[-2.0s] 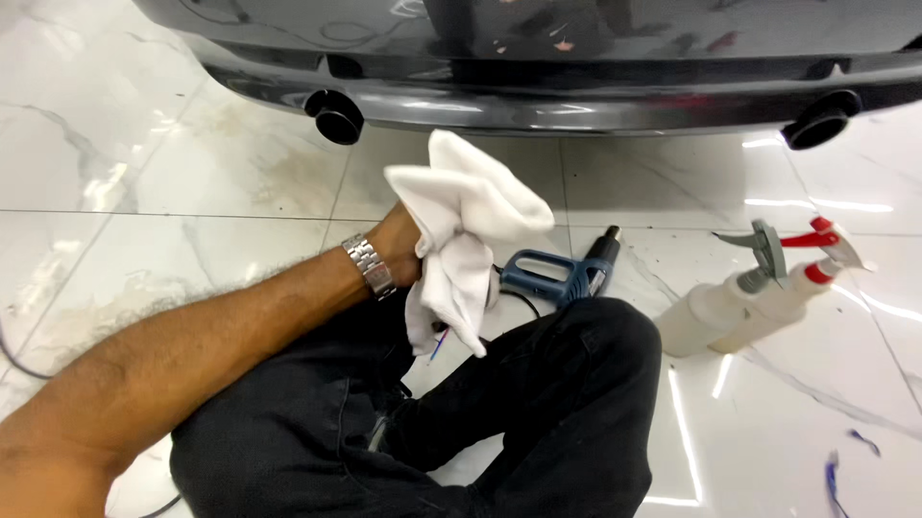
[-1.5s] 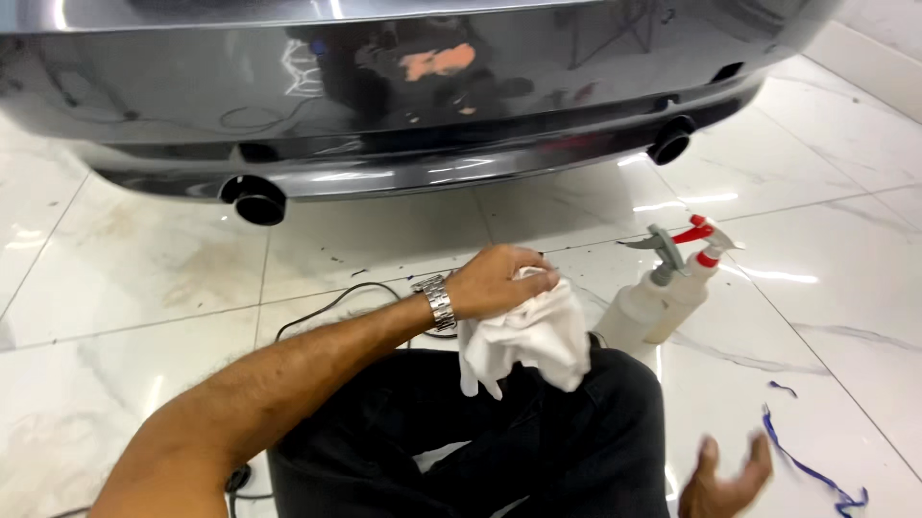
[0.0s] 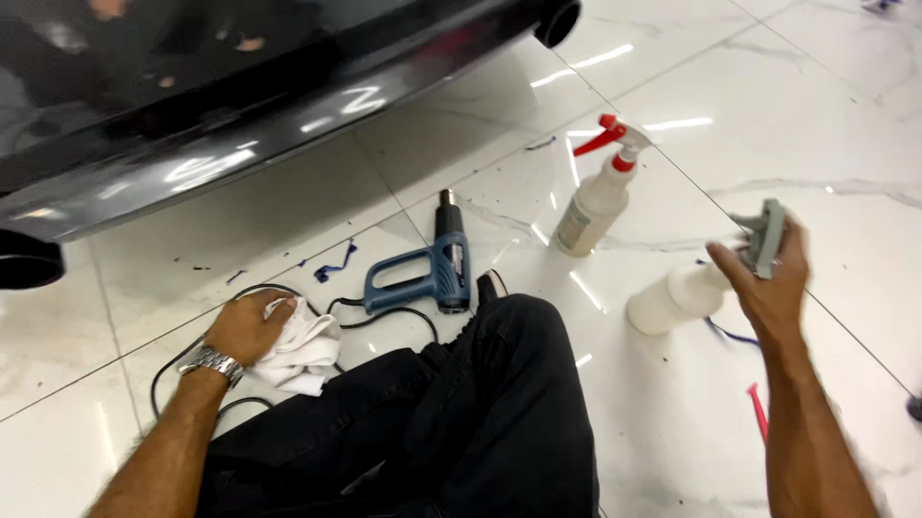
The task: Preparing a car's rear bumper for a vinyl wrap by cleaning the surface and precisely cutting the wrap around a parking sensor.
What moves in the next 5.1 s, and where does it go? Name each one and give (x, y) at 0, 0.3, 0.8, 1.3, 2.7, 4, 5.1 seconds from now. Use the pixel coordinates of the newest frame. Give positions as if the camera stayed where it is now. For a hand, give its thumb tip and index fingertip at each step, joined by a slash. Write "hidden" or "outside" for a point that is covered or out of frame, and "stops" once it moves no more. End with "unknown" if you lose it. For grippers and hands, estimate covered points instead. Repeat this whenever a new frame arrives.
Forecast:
white cloth: (298, 345) (276, 320) (170, 304) (185, 291) (348, 312) (247, 361) (250, 363)
spray bottle with red trigger: (596, 201) (596, 201) (596, 201) (596, 201) (596, 201) (529, 215) (272, 317)
spray bottle with grey trigger: (689, 291) (573, 374) (573, 374) (573, 374) (573, 374) (573, 374) hidden
left hand: (291, 301)/(290, 296) (244, 279)/(250, 303) (140, 330)/(137, 267) (174, 301)/(160, 280) (339, 308)/(327, 289) (245, 345)/(236, 346) (239, 344)/(242, 338)
right hand: (731, 241)/(771, 214) (698, 245)/(715, 238) (599, 163)/(602, 142) unknown

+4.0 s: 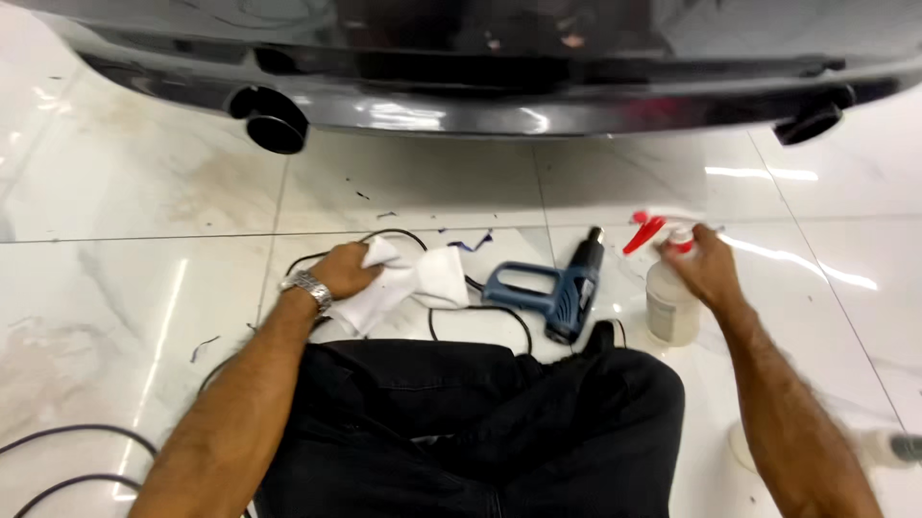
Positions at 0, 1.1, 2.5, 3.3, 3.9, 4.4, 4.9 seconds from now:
white cloth: (375, 288) (378, 290) (380, 295) (376, 295) (273, 186) (298, 48) (334, 58)
spray bottle with red trigger: (673, 288) (485, 261) (476, 242) (488, 258) (527, 289) (533, 300) (535, 304)
left hand: (383, 274)/(371, 270) (381, 271)/(381, 267) (381, 272)/(381, 270) (378, 275)/(380, 273) (252, 157)/(236, 190) (285, 14)/(254, 25) (357, 44)/(331, 48)
right hand: (649, 257)/(672, 233) (478, 95)/(483, 88) (470, 47)/(455, 94) (476, 78)/(469, 105) (602, 172)/(553, 156) (598, 222)/(552, 198) (603, 220)/(556, 201)

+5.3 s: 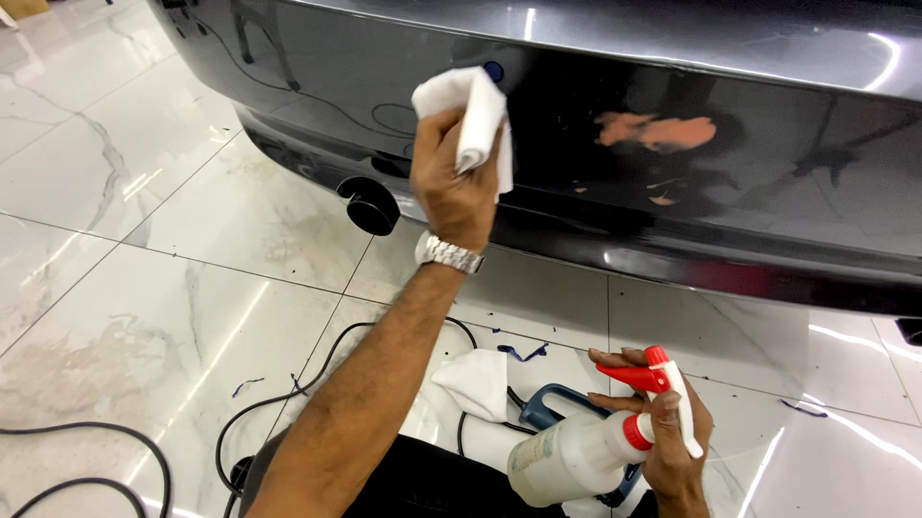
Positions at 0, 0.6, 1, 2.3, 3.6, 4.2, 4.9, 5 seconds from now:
white cloth: (468, 115) (544, 161) (541, 140) (526, 182) (590, 177) (555, 181) (541, 141) (524, 135)
spray bottle with red trigger: (581, 450) (573, 450) (571, 448) (578, 459) (560, 470) (553, 466) stops
left hand: (504, 128)/(482, 118) (550, 189)/(553, 149) (548, 174)/(546, 130) (537, 199)/(532, 170) (575, 197)/(587, 158) (546, 202)/(554, 167) (547, 167)/(551, 136) (539, 152)/(539, 123)
right hand: (671, 392)/(627, 354) (661, 390)/(619, 355) (656, 391)/(619, 355) (659, 396)/(620, 355) (636, 396)/(602, 358) (624, 396)/(594, 358) stops

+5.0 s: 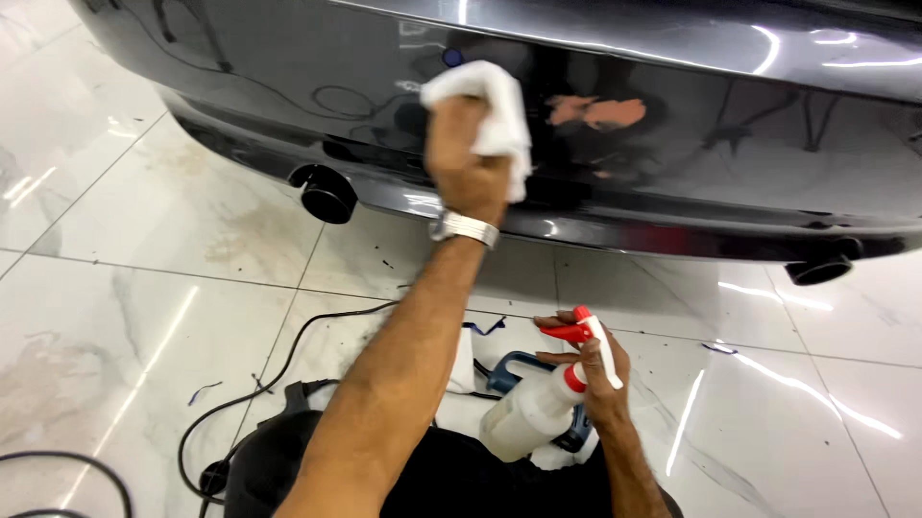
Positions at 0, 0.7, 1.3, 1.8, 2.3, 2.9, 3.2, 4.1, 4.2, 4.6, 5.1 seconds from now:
white cloth: (493, 112) (551, 148) (550, 115) (526, 142) (396, 314) (407, 297) (398, 311) (397, 348) (398, 348) (400, 344) (402, 342)
spray bottle with red trigger: (536, 407) (534, 407) (535, 405) (538, 410) (531, 419) (517, 421) (515, 422) (563, 410) (594, 397) (614, 215) (487, 116)
left hand: (506, 128)/(507, 100) (551, 179)/(561, 138) (534, 132)/(538, 90) (515, 158)/(525, 129) (388, 288)/(394, 276) (401, 287)/(401, 261) (414, 286)/(401, 273) (427, 330)/(405, 336) (428, 328)/(412, 335) (431, 327)/(420, 326) (432, 324)/(415, 326)
right hand: (591, 341)/(561, 314) (587, 339)/(558, 314) (589, 340)/(558, 313) (593, 339)/(562, 314) (581, 344)/(551, 319) (569, 351)/(538, 322) (559, 346)/(531, 317) (604, 209)/(546, 198) (621, 151)/(562, 160) outside outside

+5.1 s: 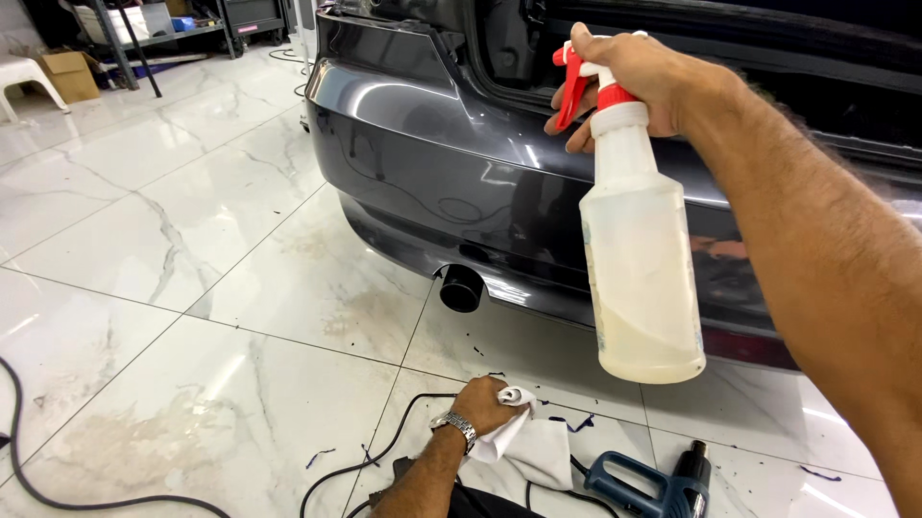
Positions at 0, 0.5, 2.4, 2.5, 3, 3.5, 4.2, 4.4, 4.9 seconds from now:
white cloth: (501, 423) (498, 424) (483, 412) (480, 409) (484, 406) (489, 404) (466, 417) (460, 413) (463, 422)
spray bottle with red trigger: (638, 245) (794, 291) outside outside outside outside outside outside outside
left hand: (531, 408)/(512, 409) (526, 410)/(511, 410) (497, 408)/(487, 410) (495, 405)/(484, 400) unknown
right hand: (568, 27)/(562, 104) (694, 70)/(676, 147) outside outside outside outside outside outside outside

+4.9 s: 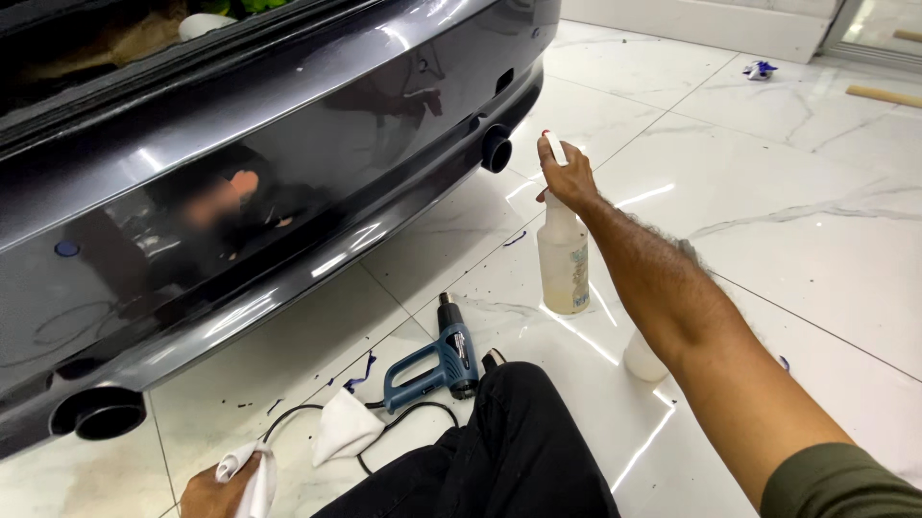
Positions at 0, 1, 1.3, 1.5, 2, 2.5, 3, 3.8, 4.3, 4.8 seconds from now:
white cloth: (251, 475) (258, 488) (262, 482) (263, 484) (275, 476) (274, 473) (276, 473) (270, 472) (277, 467) hidden
spray bottle with red trigger: (563, 248) (415, 358) (417, 364) (393, 384) (264, 389) (275, 378) (288, 377) (398, 328) (407, 354) (138, 512)
left hand: (257, 454)/(249, 487) (275, 447)/(264, 455) (275, 448)/(264, 450) (274, 448)/(263, 451) (282, 442)/(271, 446) (282, 442)/(271, 446) (281, 442)/(272, 445) (278, 440)/(265, 458) (279, 440)/(265, 454) (271, 453)/(263, 458)
right hand: (540, 137)/(563, 141) (386, 274)/(371, 273) (391, 283)/(376, 283) (357, 306)/(346, 303) (178, 275)/(190, 277) (207, 258)/(217, 268) (225, 261)/(233, 271) (341, 237)/(340, 235) (337, 294)/(337, 281) outside

